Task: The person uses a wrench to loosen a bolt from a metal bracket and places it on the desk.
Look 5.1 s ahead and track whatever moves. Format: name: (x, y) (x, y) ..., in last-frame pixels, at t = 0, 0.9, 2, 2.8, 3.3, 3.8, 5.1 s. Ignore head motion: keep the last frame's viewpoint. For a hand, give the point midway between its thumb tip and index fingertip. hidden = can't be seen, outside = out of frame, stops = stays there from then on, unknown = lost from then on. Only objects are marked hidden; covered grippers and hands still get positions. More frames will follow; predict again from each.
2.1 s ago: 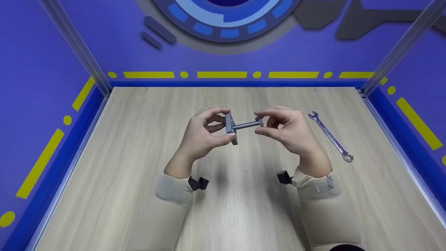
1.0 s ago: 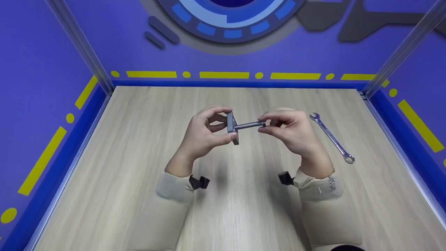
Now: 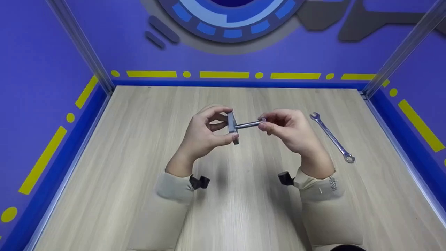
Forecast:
left hand: (238, 126) (236, 124) (236, 124) (238, 125) (237, 124) (235, 123) (226, 126)

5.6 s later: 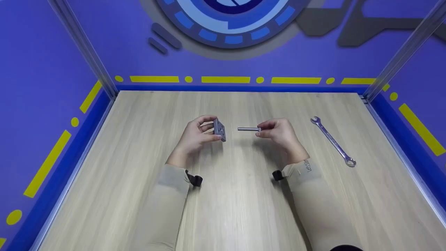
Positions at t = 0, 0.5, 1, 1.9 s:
square gray metal bracket: (220, 130) (216, 133) (215, 139) (212, 140)
silver hex bolt: (249, 129) (253, 134) (253, 140) (253, 142)
left hand: (221, 130) (217, 133) (217, 138) (210, 142)
right hand: (260, 134) (262, 138) (262, 143) (263, 146)

